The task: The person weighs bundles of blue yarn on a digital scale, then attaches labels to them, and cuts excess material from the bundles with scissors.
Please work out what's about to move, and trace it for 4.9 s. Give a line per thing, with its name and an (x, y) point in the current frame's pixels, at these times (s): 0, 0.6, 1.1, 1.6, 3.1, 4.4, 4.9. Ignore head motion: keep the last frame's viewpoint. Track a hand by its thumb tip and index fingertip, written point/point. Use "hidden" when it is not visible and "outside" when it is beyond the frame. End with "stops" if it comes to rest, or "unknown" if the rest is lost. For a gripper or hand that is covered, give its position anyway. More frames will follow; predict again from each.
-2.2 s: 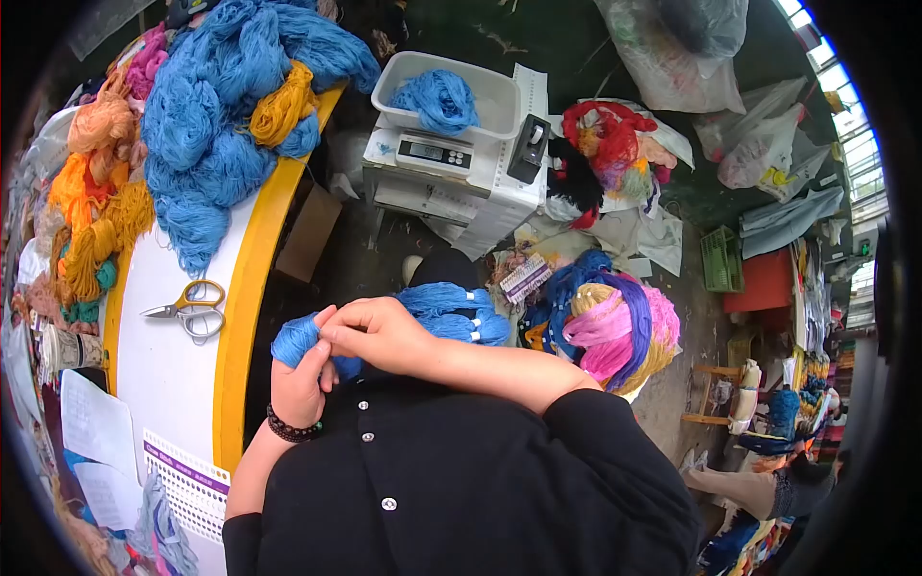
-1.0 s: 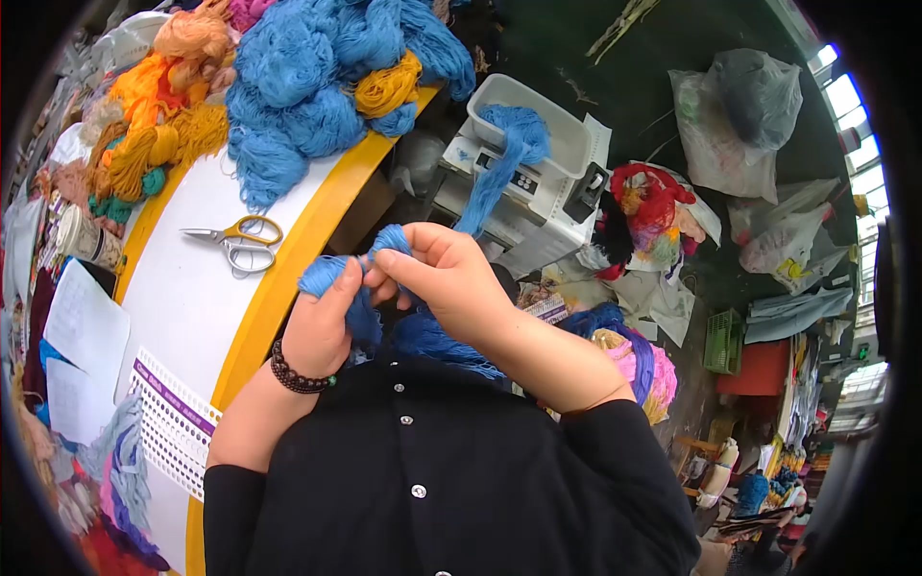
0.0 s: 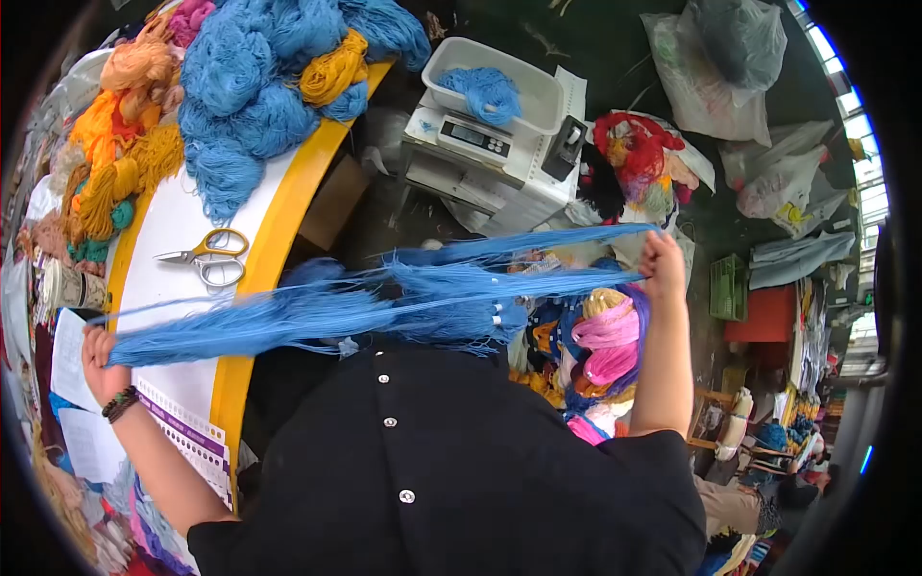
small blue yarn bundle: (481, 92) (481, 92) (481, 92) (481, 92) (481, 92) (460, 70) (307, 336)
small blue yarn bundle: (216, 331) (260, 311) (301, 292) (328, 280) (358, 285) (281, 335) hidden
thin bunch of blue yarn strands: (533, 252) (681, 233) (596, 98) (523, 25) hidden hidden hidden
left hand: (88, 329)/(85, 335) (159, 246)/(187, 258) unknown
right hand: (649, 230)/(654, 239) (769, 156)/(755, 164) unknown

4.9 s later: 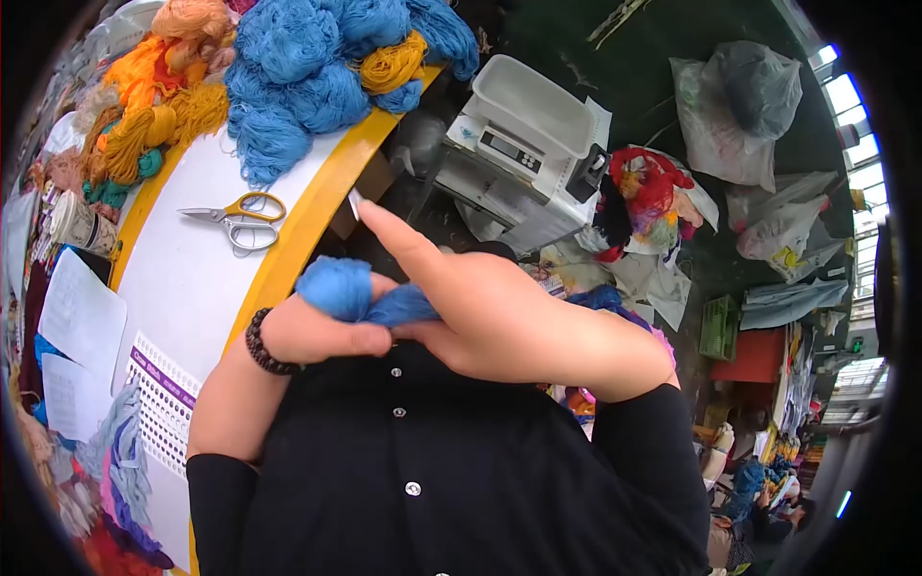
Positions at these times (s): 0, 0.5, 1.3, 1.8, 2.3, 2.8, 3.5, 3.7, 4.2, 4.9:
small blue yarn bundle: (367, 297) (363, 278) (358, 303) (337, 313) (369, 286) (376, 283) (404, 264) (407, 262) (405, 260) (374, 249)
small white label: (354, 204) (407, 287) (409, 345) (414, 293) (419, 280) (441, 272) (433, 265) (433, 262) (429, 264) (423, 240)
left hand: (387, 326)/(401, 312) (389, 278)/(390, 296) (388, 297)/(388, 316) (403, 296)/(407, 294) (419, 288)/(422, 294) (436, 285)/(433, 280) (431, 262)/(427, 267) (434, 259)/(430, 263) (429, 265)/(424, 266) (413, 246)/(410, 251)
right hand: (415, 326)/(372, 211) (433, 302)/(431, 271) (429, 323)/(420, 304) (421, 304)/(416, 285) (441, 293)/(438, 277) (448, 280)/(446, 268) (592, 181)/(594, 188) (587, 181)/(589, 185) (589, 189)/(590, 191) (456, 256)/(449, 238)

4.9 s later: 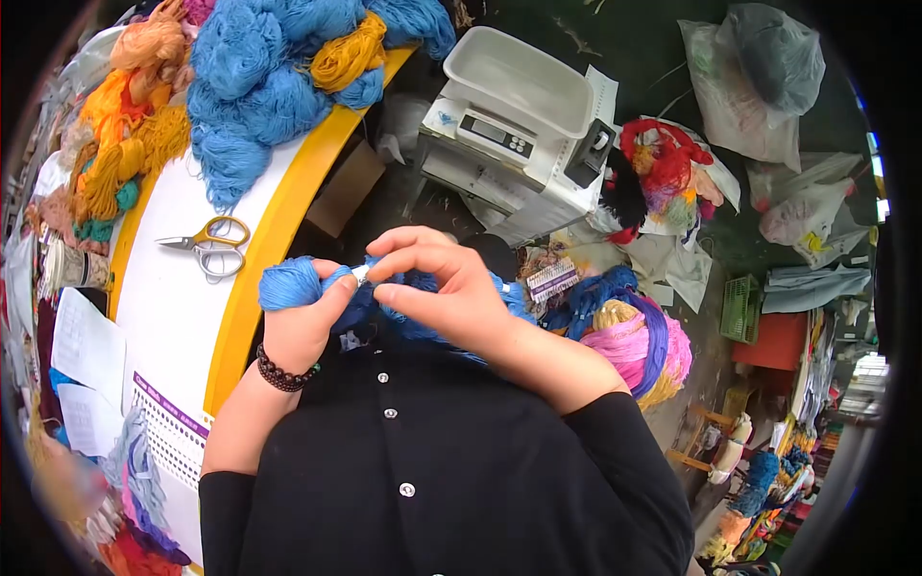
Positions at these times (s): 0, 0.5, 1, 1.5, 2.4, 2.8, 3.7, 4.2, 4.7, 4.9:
small blue yarn bundle: (317, 282) (317, 293) (344, 283) (492, 255) (459, 301) stops
small blue yarn bundle: hidden hidden (327, 334) (268, 310) (305, 313) (313, 293) outside (523, 69) (520, 88) (520, 88)
large blue yarn hank: (238, 55) (238, 55) (238, 55) (238, 55) (238, 55) (238, 55) (238, 55) (238, 55) (238, 55) (254, 42)
small white label: (360, 274) (351, 303) (316, 308) (522, 299) (504, 319) (504, 319) hidden hidden hidden hidden
left hand: (350, 280)/(349, 285) (338, 309)/(340, 311) (306, 326)/(307, 315) (271, 341)/(283, 305) (235, 295)/(341, 246) (250, 289)/(314, 325) (281, 358)/(291, 351) stops
right hand: (389, 296)/(380, 276) (364, 316)/(356, 275) (443, 299)/(436, 278) (699, 263)/(697, 250) (386, 335)/(375, 283) (309, 332)/(304, 337) unknown

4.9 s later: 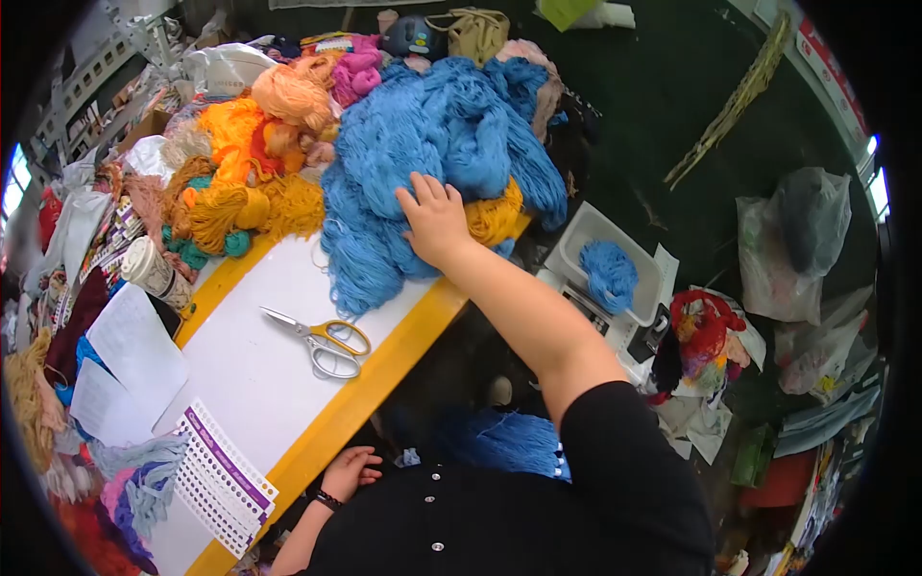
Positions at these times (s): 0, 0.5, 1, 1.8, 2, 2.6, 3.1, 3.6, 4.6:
large blue yarn hank: (396, 156) (398, 118) (582, 387) (411, 361) (402, 367) (437, 337) (395, 315) (525, 359) (411, 296)
left hand: (362, 452)/(370, 450) (356, 456)/(366, 451) (449, 471)/(443, 438) (277, 455)/(354, 394) (485, 403)/(528, 388) (488, 424)/(600, 288) (295, 202)/(395, 217) (501, 521)/(509, 504) (328, 244)/(343, 168)
right hand: (412, 228)/(408, 193) (446, 10)/(442, 8) unknown

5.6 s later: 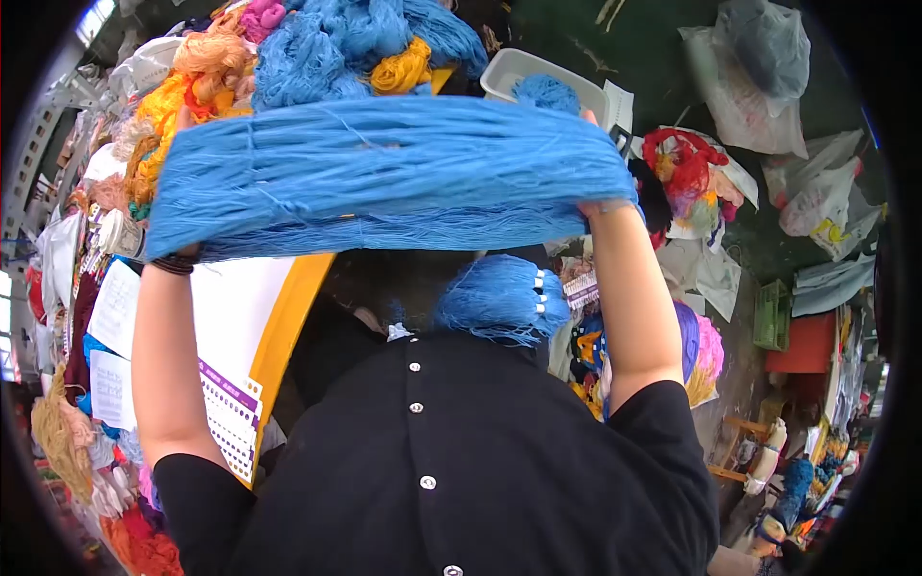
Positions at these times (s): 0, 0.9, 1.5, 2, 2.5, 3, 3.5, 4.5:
yellow and silver scissors: (269, 224) (269, 224) (269, 224) (269, 224) (269, 224) (269, 224) (271, 222) (645, 320)
large blue yarn hank: (392, 173) (400, 181) (341, 223) (330, 301) (384, 250) (306, 316) (307, 313) (454, 236)
left hand: (206, 154)/(200, 111) (244, 152)/(244, 123) (432, 205)/(446, 164) (280, 309)/(339, 374) (284, 261)/(346, 232) (317, 341)/(360, 311) (281, 338)/(313, 306) (146, 177)/(245, 33)
right hand: (585, 116)/(561, 112) (564, 136)/(566, 115) (474, 224)/(466, 222) (348, 238)/(349, 229) (302, 227)/(279, 159) (369, 259)/(368, 254) (292, 240)/(297, 232) (615, 332)/(629, 324)

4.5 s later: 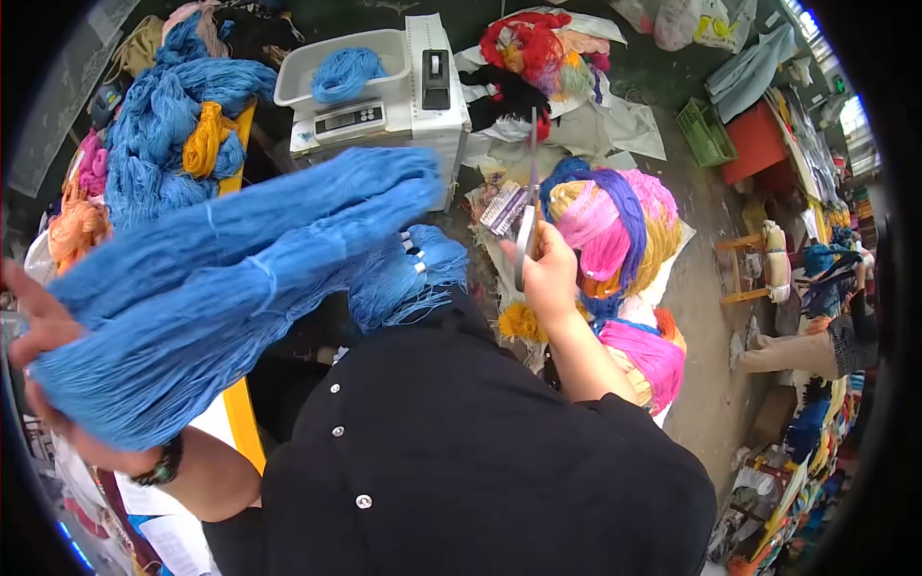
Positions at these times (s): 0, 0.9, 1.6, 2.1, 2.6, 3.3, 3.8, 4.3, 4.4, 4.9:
yellow and silver scissors: (527, 216) (499, 267) (496, 264) (493, 269) (493, 252) (488, 267) (494, 247) (490, 244) (488, 238) (349, 290)
large blue yarn hank: (238, 281) (343, 300) (345, 298) (348, 299) (347, 298) (346, 297) (349, 294) (347, 299) (345, 298) (302, 315)
left hand: (39, 396)/(33, 272) (205, 404)/(219, 370) (203, 393)/(215, 355) (204, 390)/(213, 355) (201, 392)/(212, 357) (201, 391)/(213, 356) (201, 393)/(209, 356) (196, 395)/(205, 354) (196, 395)/(204, 353) (186, 391)/(187, 334)
right hand: (504, 246)/(518, 228) (495, 272)/(496, 294) (495, 272)/(504, 293) (493, 273)/(497, 299) (497, 255)/(496, 280) (492, 270)/(494, 297) (498, 253)/(493, 279) (486, 252)/(488, 274) (488, 245)/(484, 269) (353, 301)/(380, 314)

